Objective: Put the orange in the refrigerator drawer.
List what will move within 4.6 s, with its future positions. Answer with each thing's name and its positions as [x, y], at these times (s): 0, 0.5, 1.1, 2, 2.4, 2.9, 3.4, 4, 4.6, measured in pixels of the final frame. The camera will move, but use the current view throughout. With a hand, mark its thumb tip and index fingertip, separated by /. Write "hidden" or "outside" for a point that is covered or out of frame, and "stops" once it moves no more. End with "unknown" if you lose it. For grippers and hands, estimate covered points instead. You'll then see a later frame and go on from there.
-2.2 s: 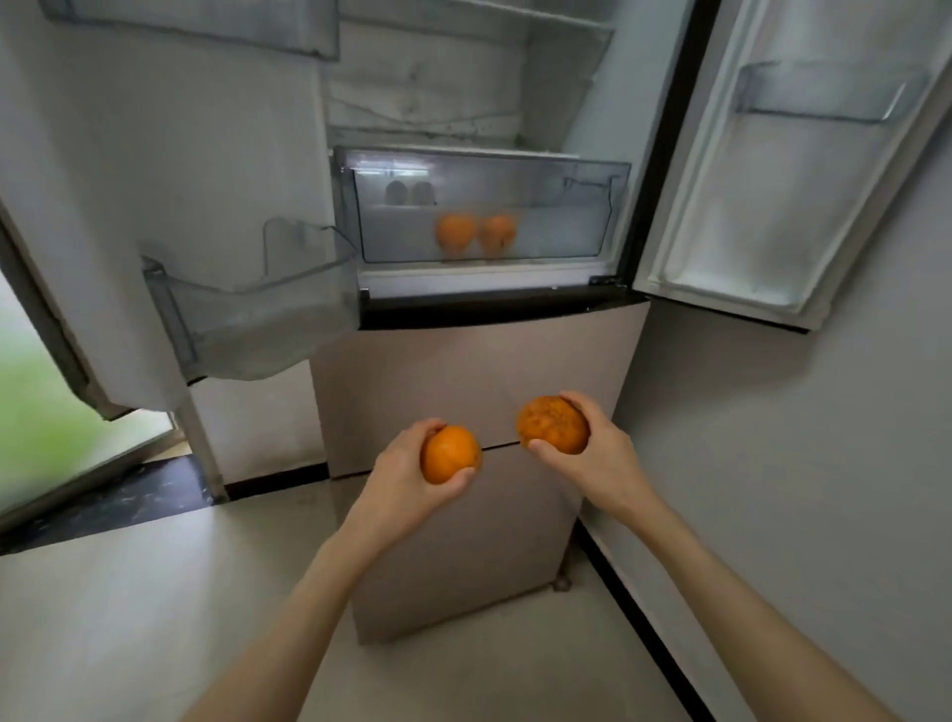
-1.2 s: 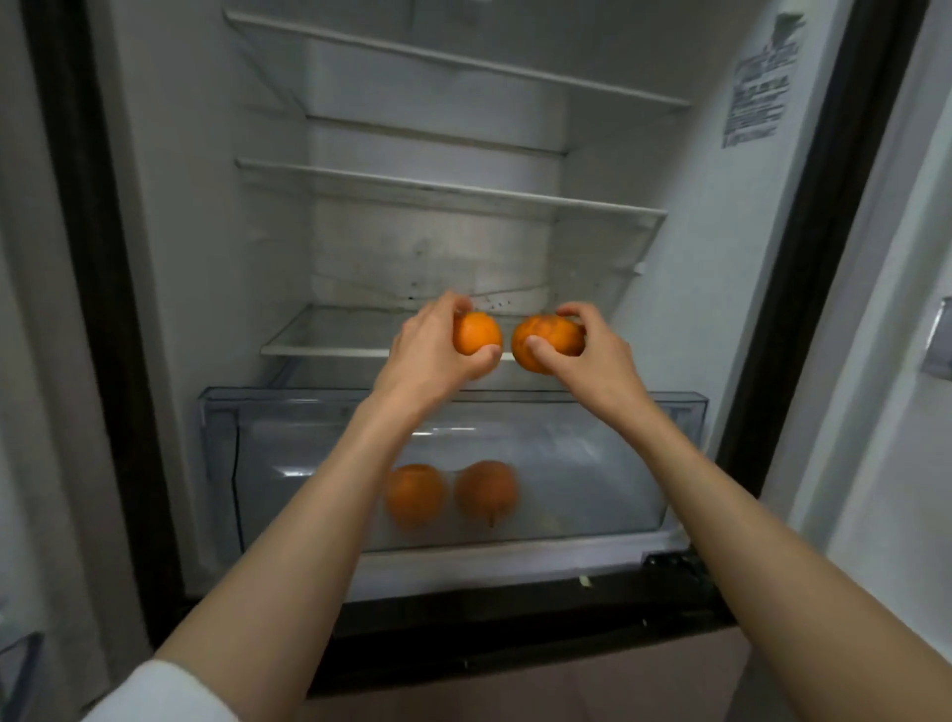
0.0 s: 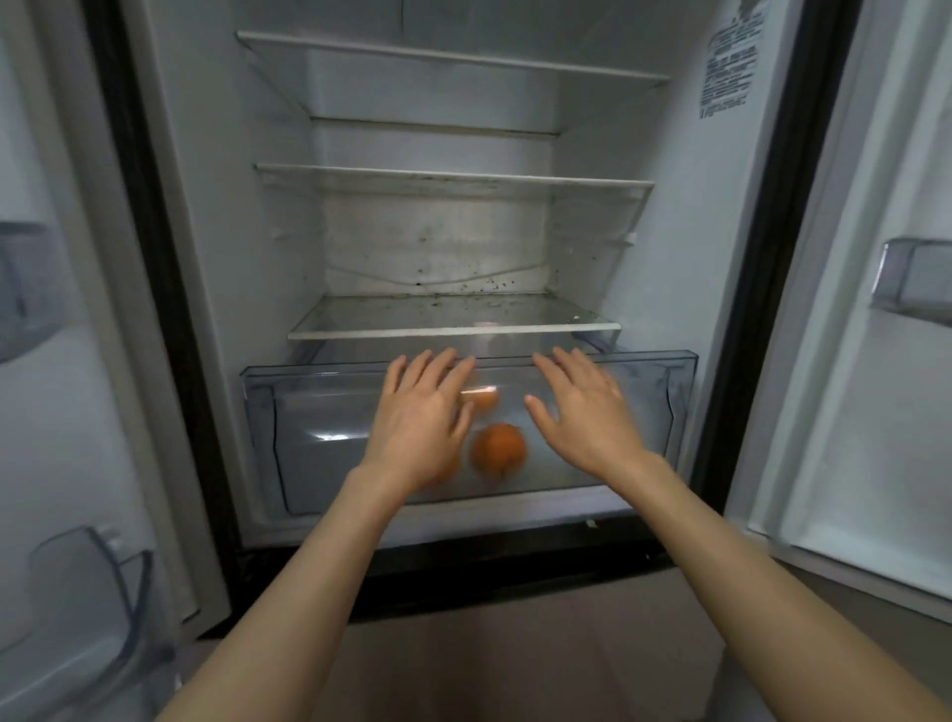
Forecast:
left hand: [470, 398]/[470, 357] [427, 588]/[421, 503] unknown
right hand: [528, 394]/[538, 353] [493, 587]/[504, 496] unknown

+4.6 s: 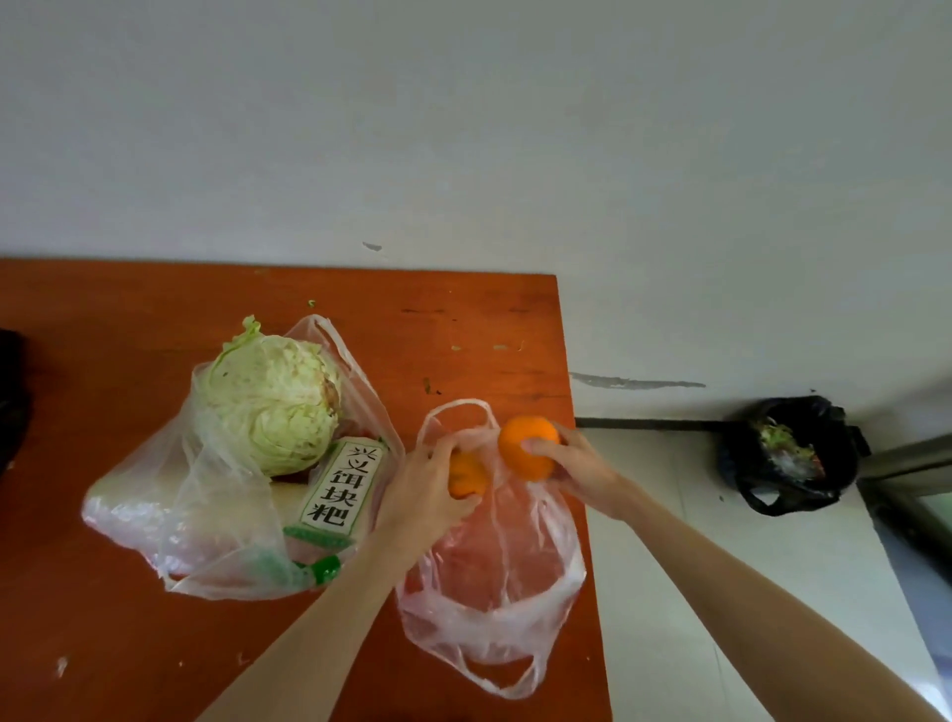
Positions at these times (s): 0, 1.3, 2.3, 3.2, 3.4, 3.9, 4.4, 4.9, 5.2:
orange: [466, 475] outside hidden hidden hidden hidden hidden hidden hidden
orange: [530, 447] outside hidden hidden hidden hidden hidden hidden hidden
left hand: [484, 487]/[463, 437] outside unknown
right hand: [516, 445]/[514, 426] outside unknown

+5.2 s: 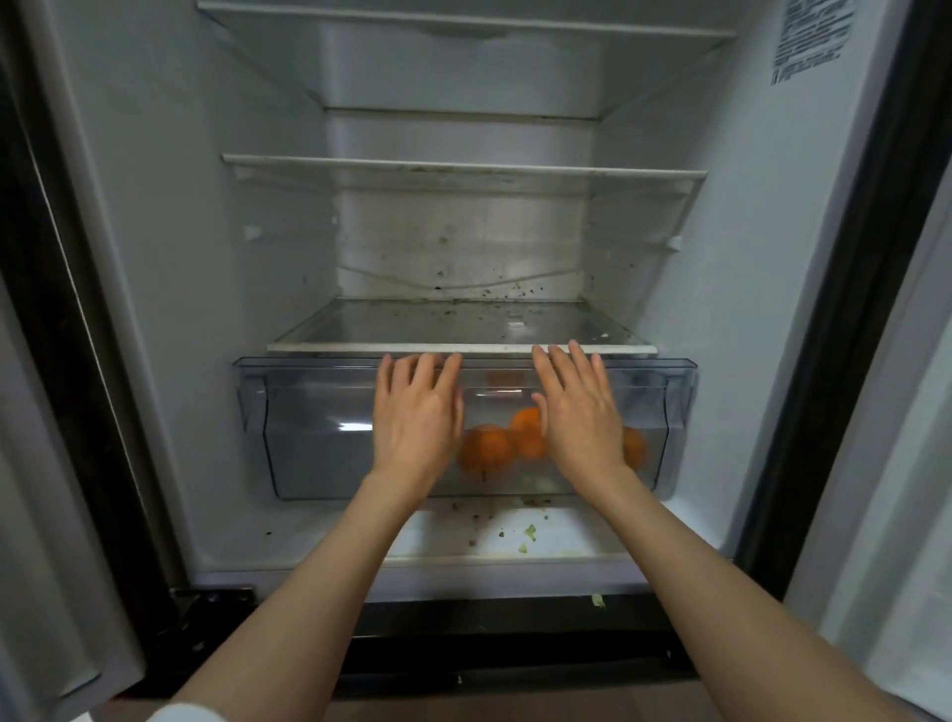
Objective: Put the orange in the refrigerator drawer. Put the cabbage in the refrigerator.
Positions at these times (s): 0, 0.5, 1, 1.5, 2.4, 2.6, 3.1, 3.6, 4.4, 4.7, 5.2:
left hand: [450, 391]/[449, 364] [452, 394]/[452, 339] [435, 463]/[430, 405] outside unknown
right hand: [536, 401]/[542, 354] [513, 395]/[527, 334] [476, 477]/[485, 413] outside unknown

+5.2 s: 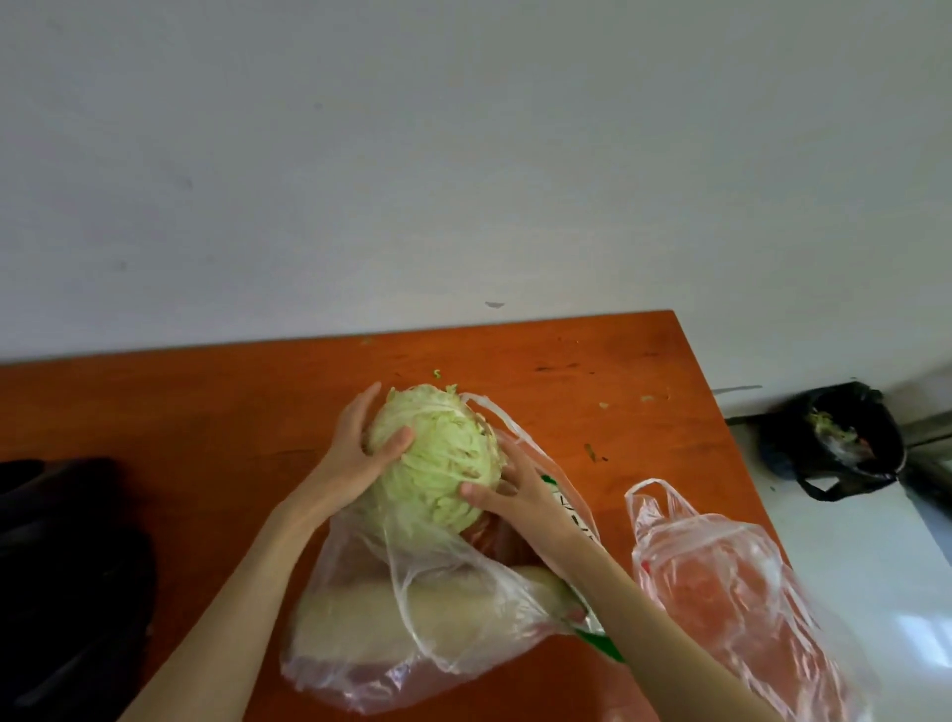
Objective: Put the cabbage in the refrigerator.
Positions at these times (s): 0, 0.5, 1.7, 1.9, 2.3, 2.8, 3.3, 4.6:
green cabbage: [433, 459] [427, 475] [433, 482] [471, 489] outside hidden hidden hidden
left hand: [422, 429]/[385, 380] [410, 546]/[337, 474] [445, 452]/[390, 389] [466, 484]/[412, 362] outside/[905, 485] unknown
right hand: [455, 492]/[479, 433] [455, 495]/[474, 451] [458, 500]/[469, 453] [515, 501]/[528, 438] outside unknown

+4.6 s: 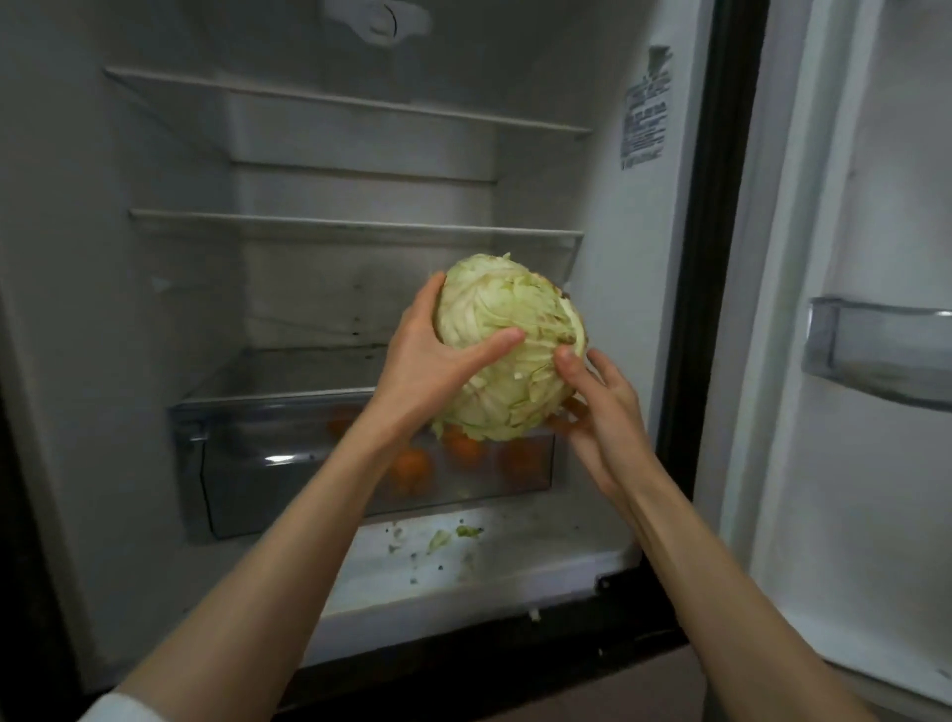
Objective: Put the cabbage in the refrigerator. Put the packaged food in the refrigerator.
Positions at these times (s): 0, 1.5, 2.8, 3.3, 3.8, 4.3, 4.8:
green cabbage: [507, 347] [481, 314] stops
left hand: [528, 335]/[458, 269] [464, 305]/[457, 297] outside unknown
right hand: [556, 354]/[564, 344] [504, 315]/[509, 307] outside unknown

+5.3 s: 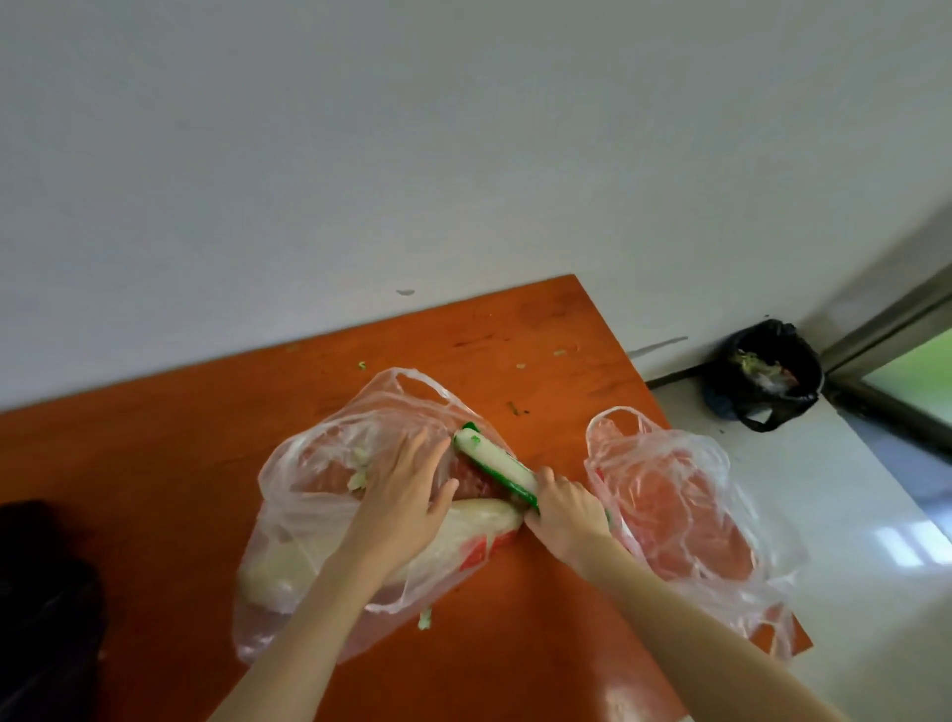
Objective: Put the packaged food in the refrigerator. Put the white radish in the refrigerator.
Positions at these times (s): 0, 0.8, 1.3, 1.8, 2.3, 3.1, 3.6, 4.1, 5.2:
green and white food package: [504, 467] outside hidden hidden hidden hidden hidden hidden hidden
left hand: [455, 472]/[448, 423] outside unknown
right hand: [528, 499]/[541, 476] outside unknown

